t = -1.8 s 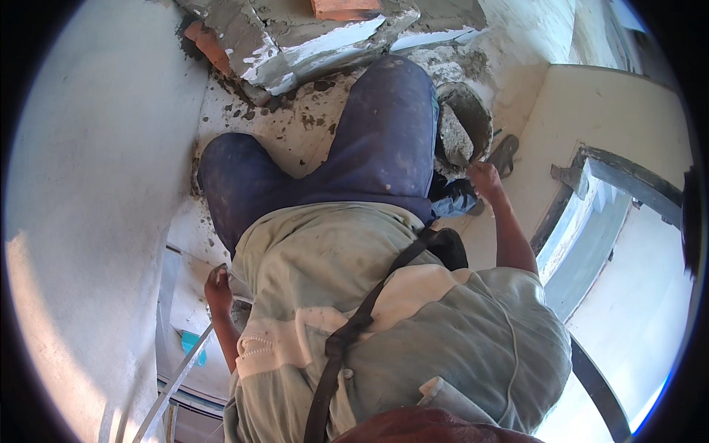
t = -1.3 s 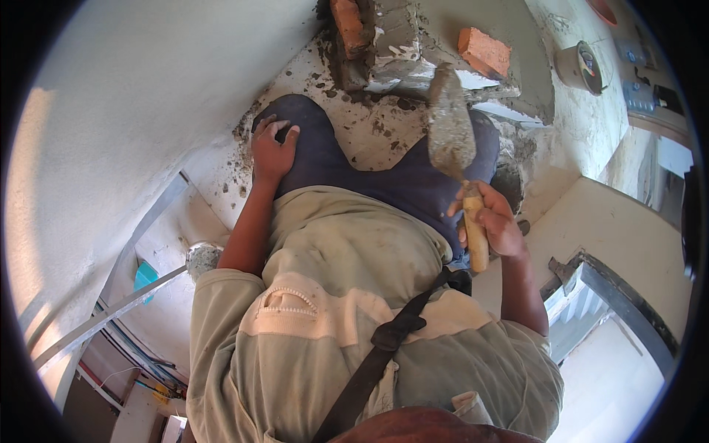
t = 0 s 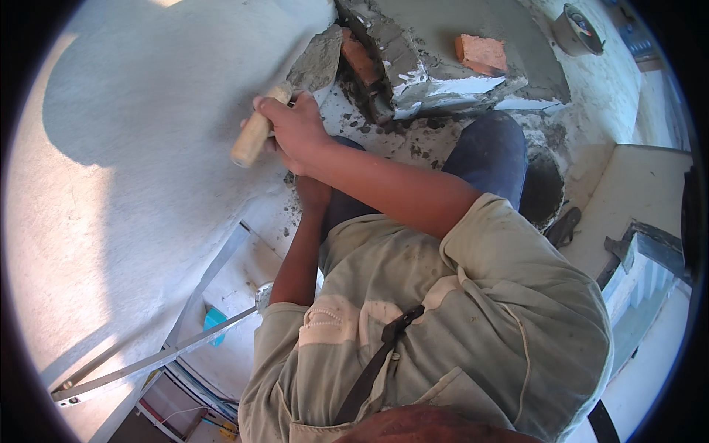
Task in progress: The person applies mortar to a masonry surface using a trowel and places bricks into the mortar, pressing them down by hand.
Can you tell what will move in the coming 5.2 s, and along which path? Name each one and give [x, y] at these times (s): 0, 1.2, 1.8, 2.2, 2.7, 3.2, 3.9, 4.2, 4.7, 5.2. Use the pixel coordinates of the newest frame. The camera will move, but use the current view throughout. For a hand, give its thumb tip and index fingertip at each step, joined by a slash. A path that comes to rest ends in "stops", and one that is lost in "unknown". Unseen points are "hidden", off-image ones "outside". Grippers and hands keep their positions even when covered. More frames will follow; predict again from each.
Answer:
wooden-handled trowel: [294, 86] [577, 203] [554, 197] [555, 213] [553, 215] [557, 214] [571, 229] [543, 253] [584, 221] [420, 84]
broken orange brick piece: [482, 54] [470, 45] [372, 131] [381, 119] [381, 100] [383, 100] [371, 105] [367, 111] [359, 110] [311, 136]
left hand: [328, 167]/[316, 157] [485, 30]/[469, 20] [364, 114]/[372, 120] [389, 107]/[379, 108] [381, 114]/[368, 98] [386, 108]/[371, 95] [365, 100]/[365, 97] [350, 104]/[359, 107] [359, 131]/[352, 101] [312, 148]/[301, 127]
right hand: [259, 103]/[276, 98] [569, 230]/[570, 230] [553, 223]/[554, 223] [552, 235]/[554, 236] [555, 240]/[558, 240] [559, 247]/[564, 240] [557, 250]/[562, 250] [532, 275]/[540, 271] [565, 247]/[571, 243] [432, 147]/[444, 121]

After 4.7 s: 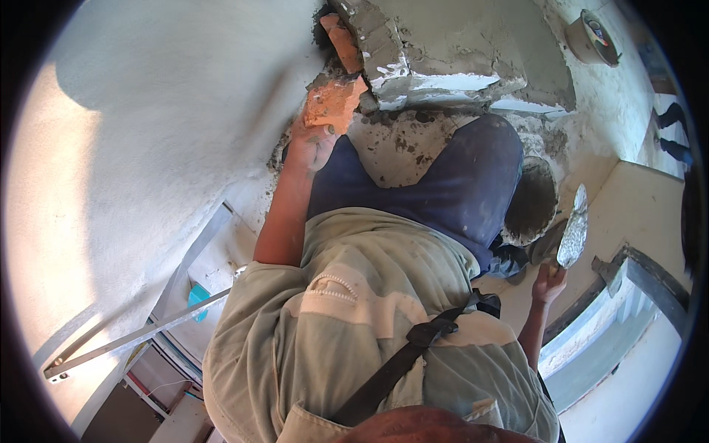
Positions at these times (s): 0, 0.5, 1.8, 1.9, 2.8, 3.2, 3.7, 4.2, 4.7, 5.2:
wooden-handled trowel: [572, 238] [389, 81] [277, 100] [347, 53] [403, 58] [283, 118] [310, 132] [321, 90] [407, 88] [309, 136]
broken orange brick piece: [332, 103] [284, 127] [266, 153] [264, 154] [259, 168] [231, 170] [287, 173] [300, 154] [272, 148] [251, 142]
left hand: [328, 126]/[327, 92] [283, 141]/[275, 118] [276, 165]/[267, 158] [268, 162]/[260, 155] [263, 180]/[257, 167] [229, 185]/[233, 165] [268, 161]/[288, 153] [292, 161]/[283, 152] [269, 151]/[264, 140] [253, 148]/[243, 135]
right hand: [547, 262]/[555, 259] [396, 151]/[414, 122] [310, 140]/[324, 132] [313, 138]/[320, 133] [316, 151]/[326, 141] [322, 159]/[333, 142] [317, 170]/[312, 146] [316, 152]/[323, 131] [354, 155]/[354, 139] [347, 159]/[347, 143]

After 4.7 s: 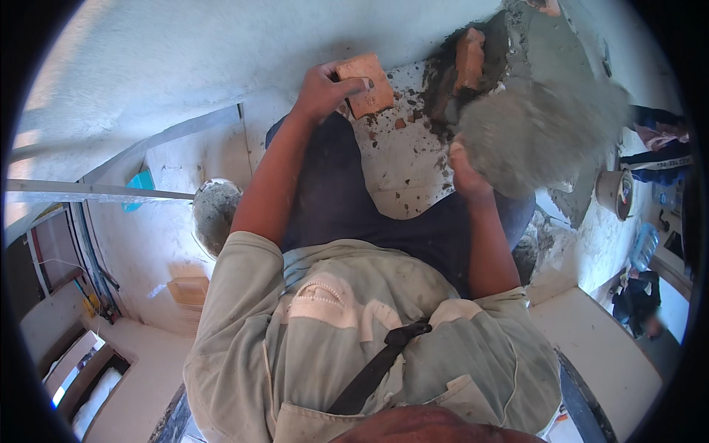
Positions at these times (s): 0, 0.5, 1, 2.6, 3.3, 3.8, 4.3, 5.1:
wooden-handled trowel: [526, 138] [399, 103] [401, 103] [426, 77] [462, 76] [450, 70] [459, 121] [446, 118]
broken orange brick piece: [366, 85] [354, 65] [341, 80] [364, 66] [339, 82] [345, 72] [364, 60] [347, 64]
left hand: [365, 86]/[360, 73] [355, 70]/[348, 53] [344, 77]/[337, 65] [360, 64]/[355, 56] [342, 81]/[336, 75] [341, 73]/[341, 57] [365, 81]/[357, 47] [346, 82]/[336, 48]
right hand: [446, 150]/[450, 137] [418, 146]/[423, 134] [419, 147]/[421, 135] [430, 138]/[431, 134] [438, 133]/[445, 127] [433, 127]/[443, 115] [450, 183]/[465, 175] [431, 168]/[435, 166]

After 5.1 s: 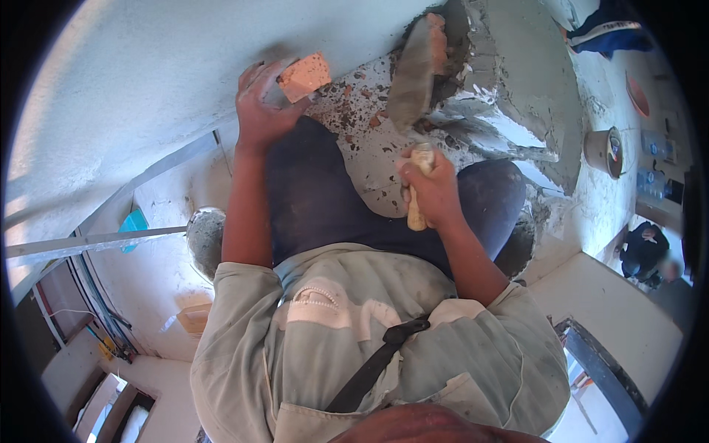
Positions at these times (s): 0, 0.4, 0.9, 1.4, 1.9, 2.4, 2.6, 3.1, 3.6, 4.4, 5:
wooden-handled trowel: [413, 111] [422, 145] [436, 184] [480, 213] [500, 215] [502, 209] [503, 209] [504, 206] [568, 94] [462, 36] [461, 153]
broken orange brick piece: [304, 78] [312, 90] [346, 87] [422, 100] [426, 96] [424, 93] [428, 95] stops
left hand: [307, 96]/[289, 64] [313, 109]/[296, 78] [346, 109]/[336, 76] [398, 96]/[427, 86] [408, 85]/[427, 81] [428, 96]/[419, 82] [428, 91]/[425, 86] [431, 88]/[428, 84] [434, 90]/[426, 81] [436, 104]/[431, 94] [430, 83]/[421, 77]
right hand: [407, 164]/[411, 161] [418, 149]/[421, 154] [457, 211]/[462, 209] [482, 245]/[484, 242] [492, 246]/[489, 242] [495, 240]/[492, 236] [496, 240]/[492, 236] [496, 240]/[492, 234] [504, 92]/[509, 78] [437, 61]/[450, 51] [466, 179]/[473, 171]

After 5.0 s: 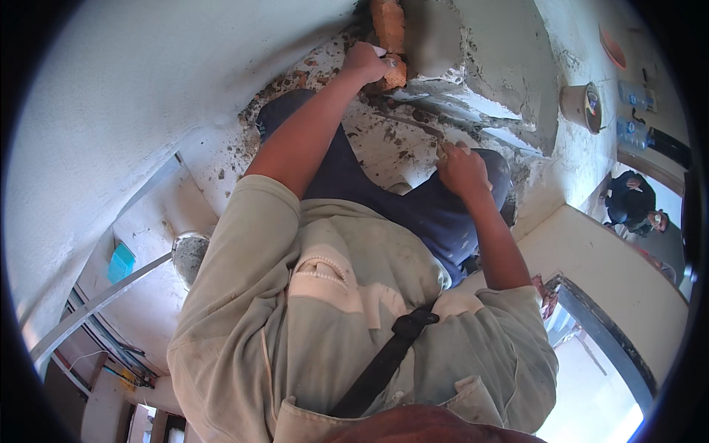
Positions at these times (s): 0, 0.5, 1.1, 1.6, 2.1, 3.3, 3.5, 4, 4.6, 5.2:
wooden-handled trowel: [432, 133] [447, 127] [524, 239] [480, 226] [473, 232] [393, 40] [385, 19] [379, 57] [429, 117] [507, 234]
left hand: [392, 61]/[382, 55] [383, 62]/[372, 61] [371, 55]/[363, 50] [334, 105]/[331, 92] [333, 105]/[329, 89] [310, 91]/[295, 84] [307, 90]/[293, 85] [312, 93]/[300, 85] [306, 90]/[292, 83] [302, 89]/[292, 81]
right hand: [440, 161]/[446, 151] [446, 146]/[453, 139] [527, 258]/[528, 257] [481, 242]/[479, 242] [474, 241]/[473, 247] [364, 70]/[376, 65] [350, 53]/[378, 42] [349, 99]/[383, 73] [410, 193]/[416, 157] [506, 253]/[507, 251]

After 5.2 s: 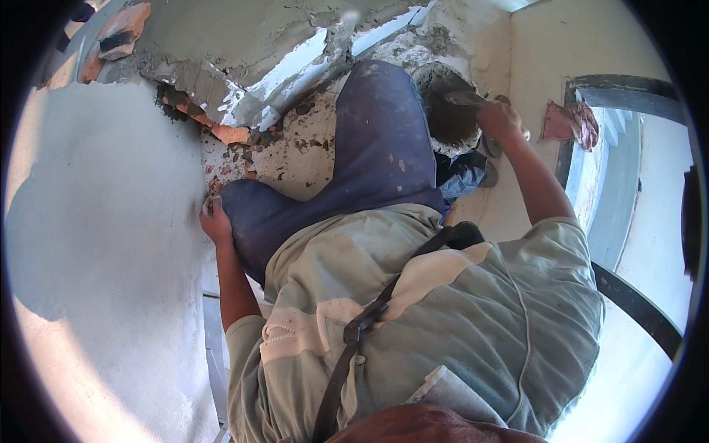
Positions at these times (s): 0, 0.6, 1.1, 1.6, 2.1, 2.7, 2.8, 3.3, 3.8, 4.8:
wooden-handled trowel: [471, 102] [451, 135] [463, 92] [240, 161] [272, 167] [261, 183] [244, 172] [261, 149] [206, 161] [234, 166]
left hand: [216, 198]/[209, 197] [219, 195]/[211, 198] [223, 193]/[213, 197] [219, 192]/[213, 195] [223, 190]/[213, 194] [217, 243]/[210, 243] [219, 253]/[212, 252] [220, 261]/[213, 255] [204, 262]/[194, 253] [209, 267]/[201, 255]
right hand: [488, 118]/[489, 115] [457, 142]/[466, 149] [474, 128]/[476, 127] [272, 161]/[265, 169] [298, 168]/[294, 178] [274, 198]/[280, 196] [264, 202]/[269, 191] [277, 177]/[282, 160] [233, 189]/[239, 170] [237, 197]/[248, 192]

